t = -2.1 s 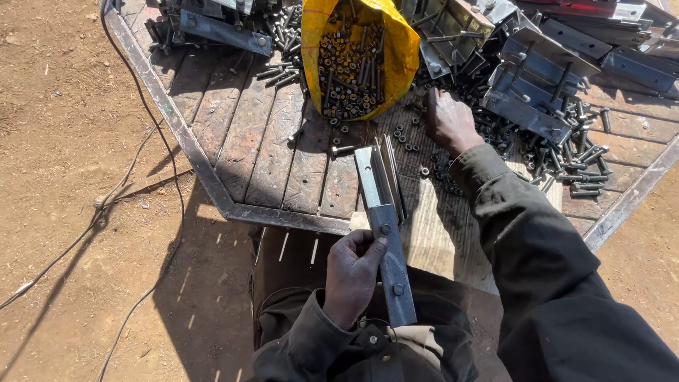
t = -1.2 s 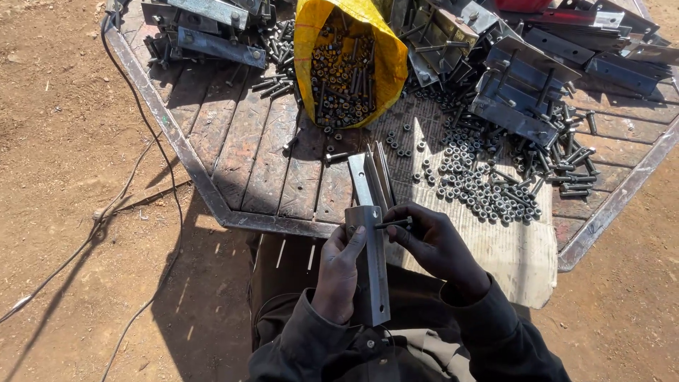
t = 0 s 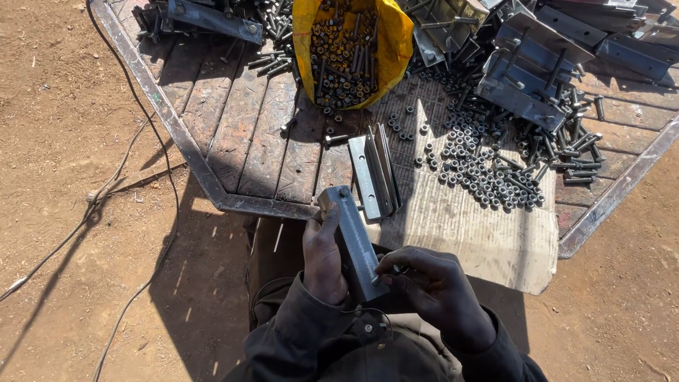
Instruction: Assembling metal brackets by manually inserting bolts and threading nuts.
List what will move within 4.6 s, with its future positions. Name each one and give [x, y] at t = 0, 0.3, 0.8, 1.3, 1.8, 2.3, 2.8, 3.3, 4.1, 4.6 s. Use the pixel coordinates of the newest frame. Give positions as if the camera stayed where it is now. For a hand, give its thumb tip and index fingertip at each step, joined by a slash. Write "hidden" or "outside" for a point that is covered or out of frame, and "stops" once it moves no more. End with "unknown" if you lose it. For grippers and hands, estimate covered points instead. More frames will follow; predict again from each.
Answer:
steel angle bracket: [353, 244] [356, 240] [424, 198] [535, 121] [436, 76] [447, 81] stops
rust-stained steel angle bracket: [378, 175] [378, 175] [378, 175] [378, 175] [378, 175] [378, 175] [372, 173] [410, 167] [417, 156] [417, 157]
left hand: [334, 206]/[336, 206] [338, 208]/[340, 203] [389, 217]/[391, 192] [328, 170]/[332, 167] [321, 174]/[325, 172] [352, 159]/[343, 166] [360, 164]/[359, 156] [399, 157]/[411, 150] [431, 135]/[416, 138] [435, 138]/[415, 138]
right hand: [387, 277]/[381, 268] [378, 280]/[375, 235] [437, 225]/[425, 187] [559, 154]/[549, 119] [453, 92]/[452, 69] [419, 153]/[424, 149] [436, 172]/[459, 147] [500, 162]/[502, 150] [508, 166]/[490, 148] [500, 153]/[501, 143]

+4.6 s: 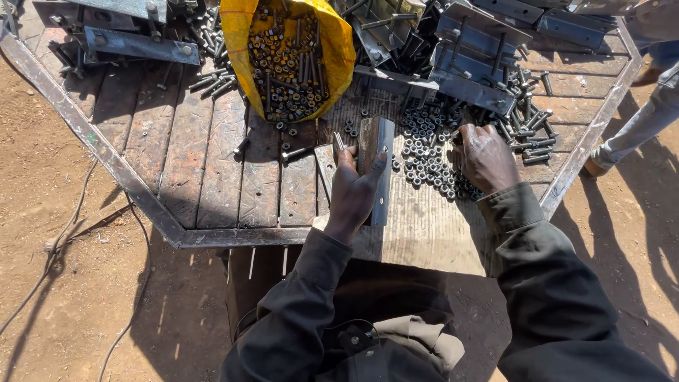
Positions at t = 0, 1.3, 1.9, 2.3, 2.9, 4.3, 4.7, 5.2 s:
rust-stained steel angle bracket: [377, 170] [392, 164] [390, 181] [378, 177] [377, 176] [384, 177] [399, 171] [411, 178]
pair of hex bolts: [459, 140] [413, 129] [415, 143] [406, 205] [388, 204] hidden hidden hidden
pair of long hex bolts: hidden hidden hidden hidden hidden [325, 68] [437, 140] [440, 161]
left hand: [390, 149]/[372, 150] [406, 184]/[387, 166] [385, 163]/[384, 159] [377, 158]/[371, 157] [374, 162]/[370, 158] [375, 162]/[369, 178] [375, 148]/[383, 144] [392, 156]/[398, 151]
right hand: [461, 147]/[460, 137] [398, 133]/[403, 123] [416, 147]/[400, 120] [393, 212]/[388, 204] [387, 205]/[382, 197] [338, 72]/[329, 72] [454, 157]/[453, 142] [450, 161]/[450, 155]

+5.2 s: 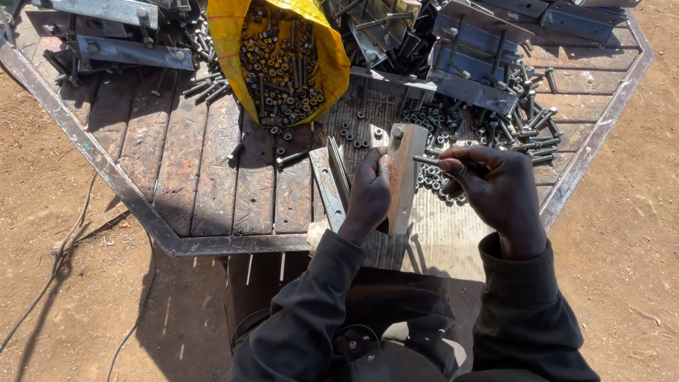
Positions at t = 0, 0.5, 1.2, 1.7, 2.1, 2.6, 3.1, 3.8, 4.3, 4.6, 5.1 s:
rust-stained steel angle bracket: [403, 178] [396, 174] [391, 170] [384, 165] [397, 138] [401, 55] [418, 65] stops
pair of long hex bolts: [430, 161] [465, 161] [408, 195] hidden hidden hidden hidden hidden hidden hidden hidden
pair of hex bolts: hidden hidden hidden hidden hidden hidden hidden hidden hidden [550, 153] [601, 165]
left hand: [384, 156]/[391, 150] [389, 143]/[395, 148] [388, 147]/[383, 146] [394, 151]/[390, 143] [411, 167]/[405, 135] [408, 176]/[415, 152] [405, 172]/[415, 154] [407, 172]/[415, 157] [402, 171]/[409, 155] [351, 151]/[355, 138] [347, 185]/[341, 181]
right hand: [440, 162]/[440, 155] [463, 169]/[455, 158] [403, 202]/[397, 176] [376, 215]/[397, 145] [417, 165]/[405, 132] [410, 73]/[404, 45] [542, 112]/[555, 88] [529, 164]/[546, 156] [523, 159]/[534, 159] [551, 146]/[548, 152] [598, 169]/[595, 159]

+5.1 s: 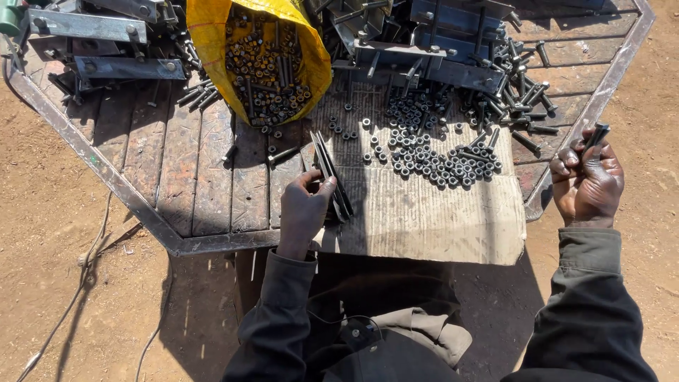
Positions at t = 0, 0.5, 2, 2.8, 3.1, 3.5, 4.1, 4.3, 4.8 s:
steel angle bracket: [327, 175] [329, 218] [348, 250] [296, 225] [278, 223] [272, 232] [263, 225] [275, 232] [306, 243]
pair of hex bolts: [594, 138] [390, 190] [365, 219] hidden hidden hidden hidden hidden hidden
pair of long hex bolts: hidden hidden hidden hidden hidden hidden [287, 86] [301, 172] [298, 198]
left hand: [334, 179]/[330, 175] [311, 207]/[323, 198] [357, 214]/[359, 225] [291, 204]/[300, 217] [267, 203]/[276, 213] [264, 211]/[277, 209] [252, 209]/[269, 205] [259, 209]/[276, 216] [288, 211]/[307, 224]
right hand: [590, 143]/[588, 133] [376, 190]/[379, 159] [365, 211]/[349, 176] [323, 260]/[324, 250] [297, 235]/[301, 202] [258, 95]/[271, 93] [291, 93]/[292, 95] [300, 181]/[297, 174] [297, 212]/[306, 200]

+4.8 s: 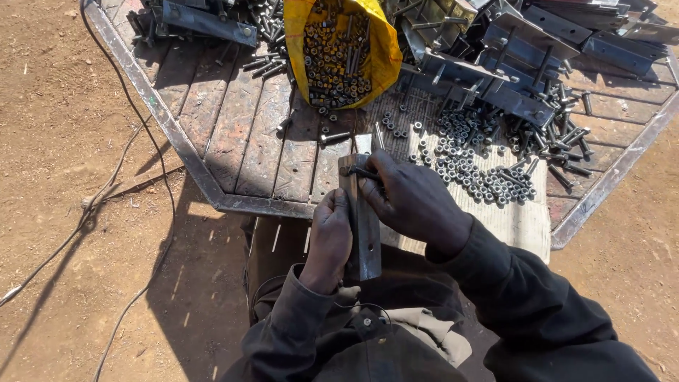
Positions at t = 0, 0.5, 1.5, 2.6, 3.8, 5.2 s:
steel angle bracket: [361, 218] [350, 211] [385, 176] [466, 52] stops
shiny steel angle bracket: [364, 146] [364, 146] hidden [354, 161] [344, 166] [342, 167]
pair of long hex bolts: [365, 173] [391, 198] hidden hidden hidden hidden
pair of long hex bolts: hidden hidden hidden hidden [357, 72] [356, 135]
left hand: [342, 187]/[357, 203] [338, 177]/[356, 188] [405, 190]/[401, 174] [345, 160]/[356, 146] [329, 150]/[338, 153] [323, 149]/[334, 155]
right hand: [362, 186]/[370, 177] [382, 204]/[385, 189] [392, 216]/[390, 159] [456, 75]/[469, 41] [362, 82]/[357, 83] [357, 140]/[357, 141]

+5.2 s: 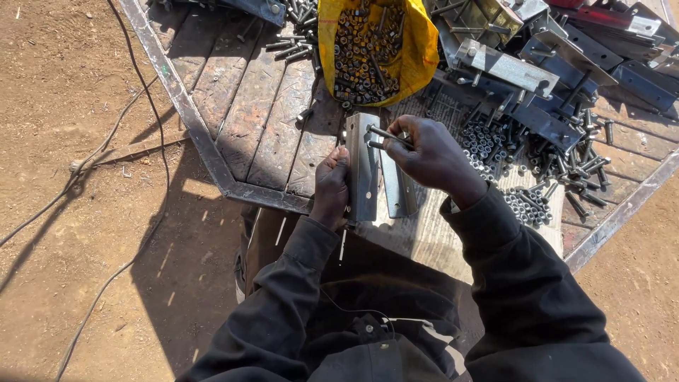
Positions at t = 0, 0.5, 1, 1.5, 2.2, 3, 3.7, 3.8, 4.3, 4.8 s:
shiny steel angle bracket: [362, 168] [365, 171] [361, 168] [366, 171] [368, 171] [379, 175] [385, 183] stops
pair of long hex bolts: [386, 138] [420, 98] [390, 196] [383, 201] hidden hidden hidden hidden hidden hidden
pair of hex bolts: hidden hidden hidden hidden hidden [501, 149] [440, 136] [405, 142] [384, 145] [379, 148]
left hand: [345, 147]/[356, 155] [349, 150]/[357, 160] [345, 147]/[354, 159] [355, 147]/[362, 161] [353, 146]/[361, 157] [363, 164]/[368, 165] [387, 163]/[391, 173] [391, 162]/[395, 176] [388, 171]/[389, 187] [383, 163]/[389, 177]
right hand: [387, 144]/[386, 144] [422, 113]/[409, 126] [370, 198]/[370, 189] [374, 202]/[377, 160] [521, 154]/[525, 149] [504, 149]/[508, 153] [453, 121]/[456, 117] [418, 128]/[416, 124] [396, 134]/[390, 134] [388, 154]/[382, 141]

